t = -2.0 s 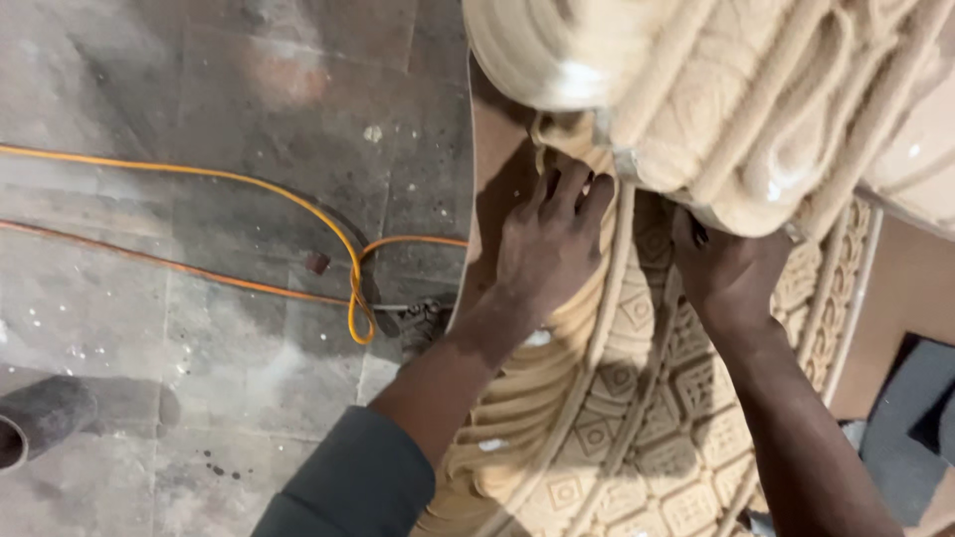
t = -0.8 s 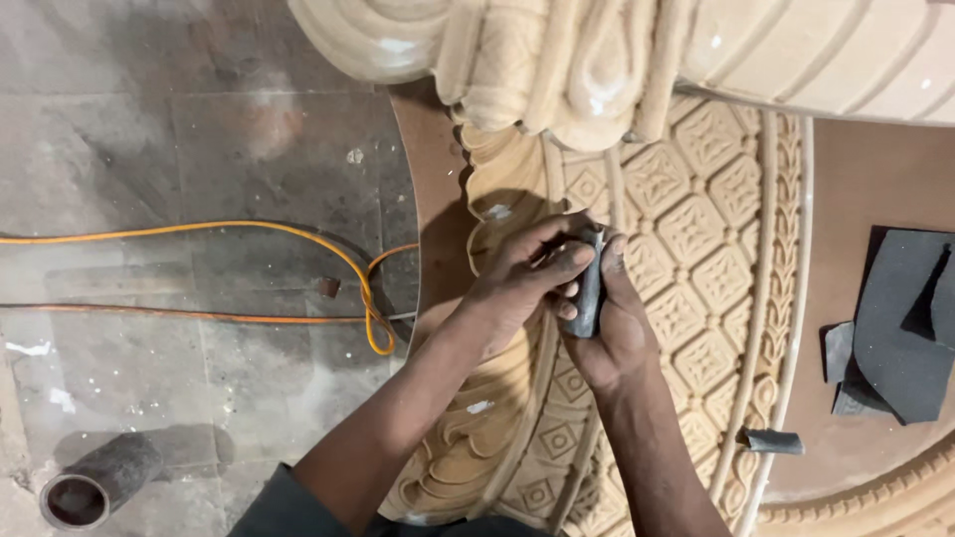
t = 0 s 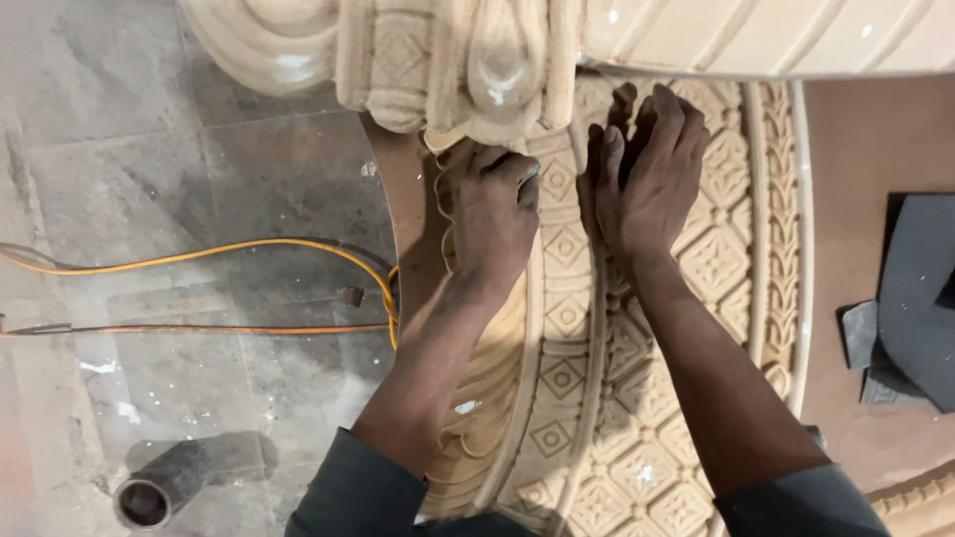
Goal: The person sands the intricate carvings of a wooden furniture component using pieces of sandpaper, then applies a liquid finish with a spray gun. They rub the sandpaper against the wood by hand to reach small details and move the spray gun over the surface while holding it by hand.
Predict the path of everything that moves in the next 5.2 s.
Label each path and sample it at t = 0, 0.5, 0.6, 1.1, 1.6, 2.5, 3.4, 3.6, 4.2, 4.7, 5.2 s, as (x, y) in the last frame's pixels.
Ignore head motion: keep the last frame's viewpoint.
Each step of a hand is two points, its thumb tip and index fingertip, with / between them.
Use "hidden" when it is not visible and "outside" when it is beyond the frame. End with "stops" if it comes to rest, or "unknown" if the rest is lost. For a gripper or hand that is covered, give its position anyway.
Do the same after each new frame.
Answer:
small folded gray sandpaper piece: (527, 182) (541, 168) (540, 178) (543, 186) (585, 153) (591, 156) (578, 203) (575, 211) (543, 247) (603, 297) (582, 214)
left hand: (531, 178)/(535, 160) (540, 171)/(548, 151) (541, 173)/(550, 166) (537, 183)/(541, 179) (577, 133)/(567, 115) (587, 169)/(585, 158) (585, 205)/(587, 183) (575, 205)/(576, 193) (532, 193)/(523, 184) (558, 270)/(572, 251) (478, 218)/(480, 187)
right hand: (610, 122)/(659, 84) (605, 126)/(665, 80) (609, 127)/(669, 80) (605, 132)/(670, 84) (620, 135)/(683, 87) (674, 133)/(738, 109) (646, 136)/(702, 99) (647, 137)/(702, 96) (629, 139)/(677, 107) (634, 250)/(583, 231) (557, 199)/(560, 186)

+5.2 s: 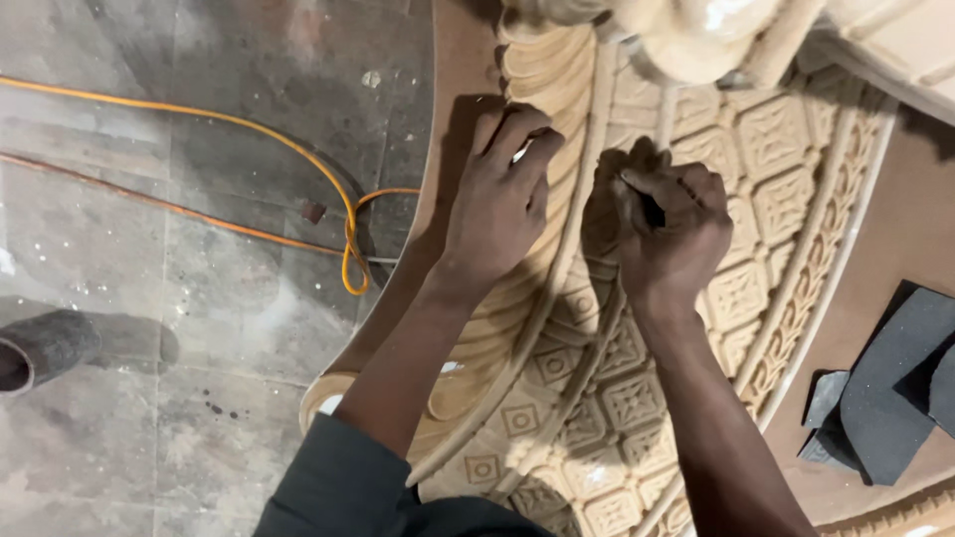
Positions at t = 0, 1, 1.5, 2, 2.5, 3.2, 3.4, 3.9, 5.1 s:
small folded gray sandpaper piece: (648, 209) (707, 235) (663, 262) (639, 238) (663, 256) (641, 274) (646, 267) (632, 268) (558, 263)
left hand: (536, 175)/(558, 141) (539, 176)/(553, 146) (536, 180)/(553, 155) (536, 178)/(554, 155) (543, 178)/(560, 154) (545, 179)/(558, 148) (544, 172)/(558, 136) (544, 184)/(557, 155) (581, 275)/(576, 261)
right hand: (626, 184)/(638, 172) (673, 223)/(679, 218) (635, 247)/(645, 235) (621, 219)/(634, 207) (636, 234)/(651, 228) (629, 245)/(620, 263) (637, 231)/(629, 248) (609, 247)/(622, 242) (570, 281)/(586, 262)

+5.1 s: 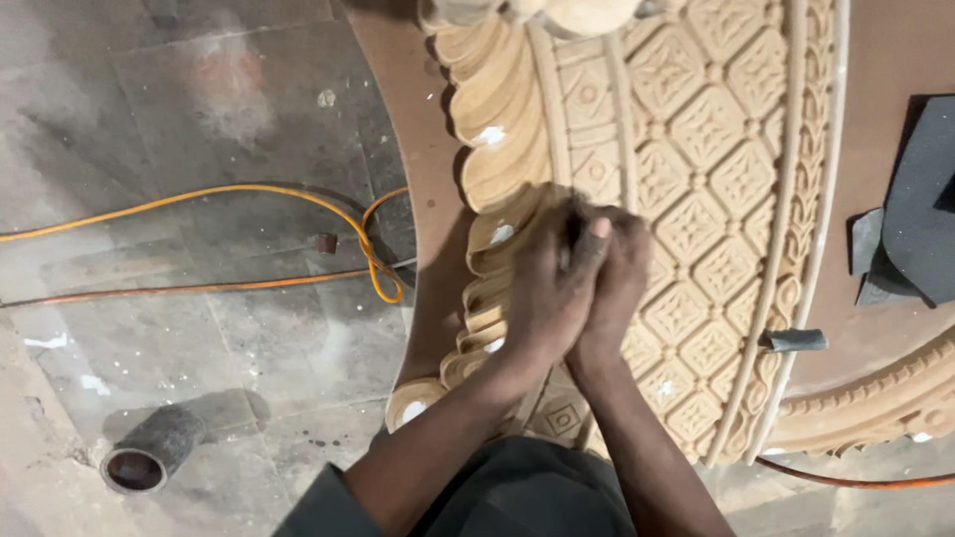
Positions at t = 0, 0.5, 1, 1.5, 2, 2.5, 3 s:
small folded gray sandpaper piece: (575, 224) (576, 136) (576, 140) (576, 145) hidden hidden hidden
left hand: (600, 228)/(591, 215) (580, 144)/(575, 121) (560, 150)/(572, 138) (586, 156)/(586, 146) (582, 220)/(585, 209) (579, 222)/(587, 207) (597, 206)/(606, 202)
right hand: (592, 234)/(600, 212) (673, 92)/(729, 43) (650, 88)/(721, 36) (657, 93)/(725, 42) (661, 97)/(733, 46) (650, 112)/(724, 65) (668, 117)/(733, 75)

